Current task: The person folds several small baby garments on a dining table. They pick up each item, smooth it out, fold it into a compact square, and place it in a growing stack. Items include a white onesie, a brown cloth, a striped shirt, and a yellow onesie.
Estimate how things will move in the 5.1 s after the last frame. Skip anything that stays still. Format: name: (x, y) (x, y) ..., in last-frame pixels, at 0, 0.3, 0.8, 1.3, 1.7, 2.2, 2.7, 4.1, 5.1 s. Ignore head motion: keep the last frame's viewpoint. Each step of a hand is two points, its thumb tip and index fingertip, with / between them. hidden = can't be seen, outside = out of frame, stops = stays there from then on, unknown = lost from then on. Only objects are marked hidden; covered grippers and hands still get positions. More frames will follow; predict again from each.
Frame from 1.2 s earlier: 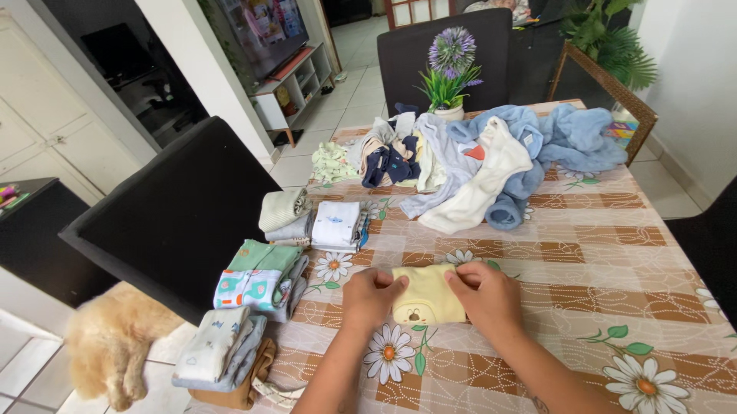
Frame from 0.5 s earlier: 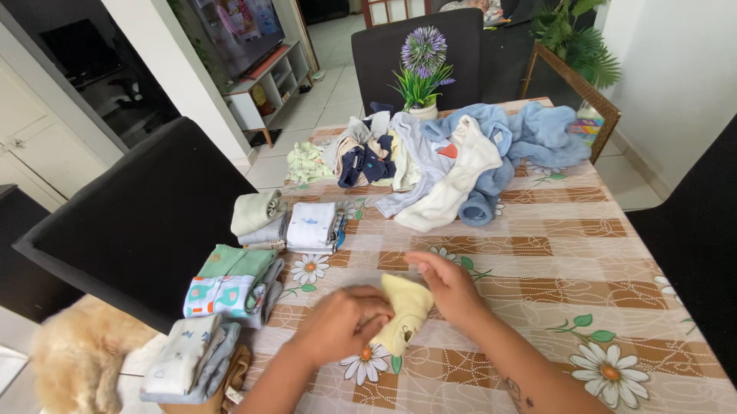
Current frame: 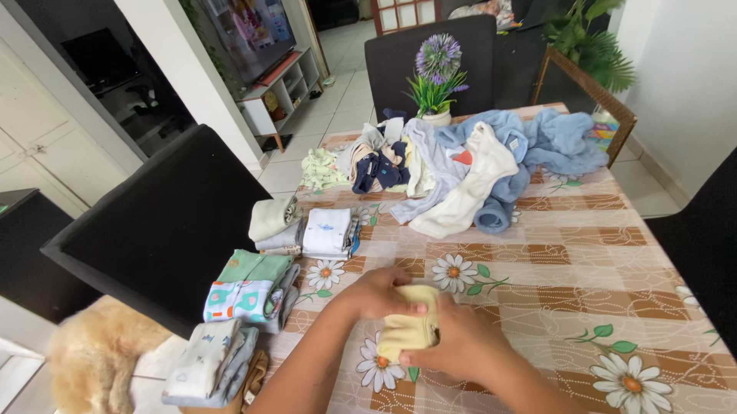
yellow onesie: (409, 323) (404, 329) (376, 328) (362, 329) (353, 311) (340, 304) (341, 287) stops
stack of folded clothes with white and blue top: (329, 232) (329, 232) (329, 232) (329, 232) (329, 232) (323, 234) (328, 222) (329, 240) (339, 219)
left hand: (421, 307)/(408, 286) (407, 315)/(404, 306) (381, 327)/(378, 308) (357, 323)/(368, 305) (343, 304)/(325, 292) (376, 317)/(369, 284) (325, 308)/(314, 287) (350, 272)/(346, 227) (412, 181)/(406, 178)
right hand: (411, 355)/(437, 302) (437, 329)/(446, 285) (413, 321)/(421, 308) (396, 316)/(404, 301) (375, 312)/(387, 300) (330, 222)/(350, 228) (334, 218)/(342, 210) (422, 249)/(407, 256) (416, 256)/(401, 268)

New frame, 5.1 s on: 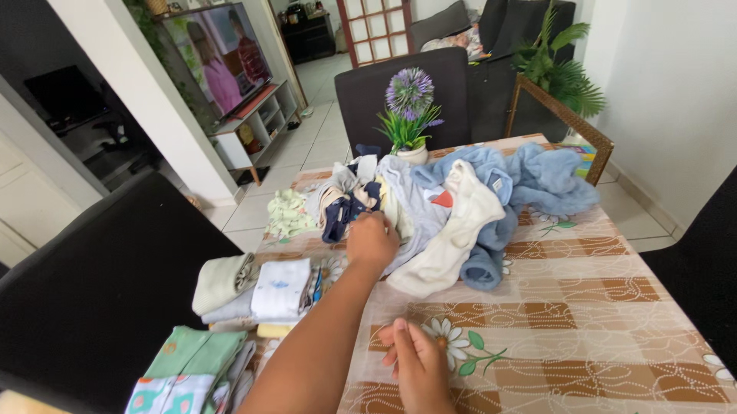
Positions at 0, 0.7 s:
cream white baby garment: (394, 209) (366, 143)
left hand: (393, 228)/(387, 223) (350, 84)/(347, 79)

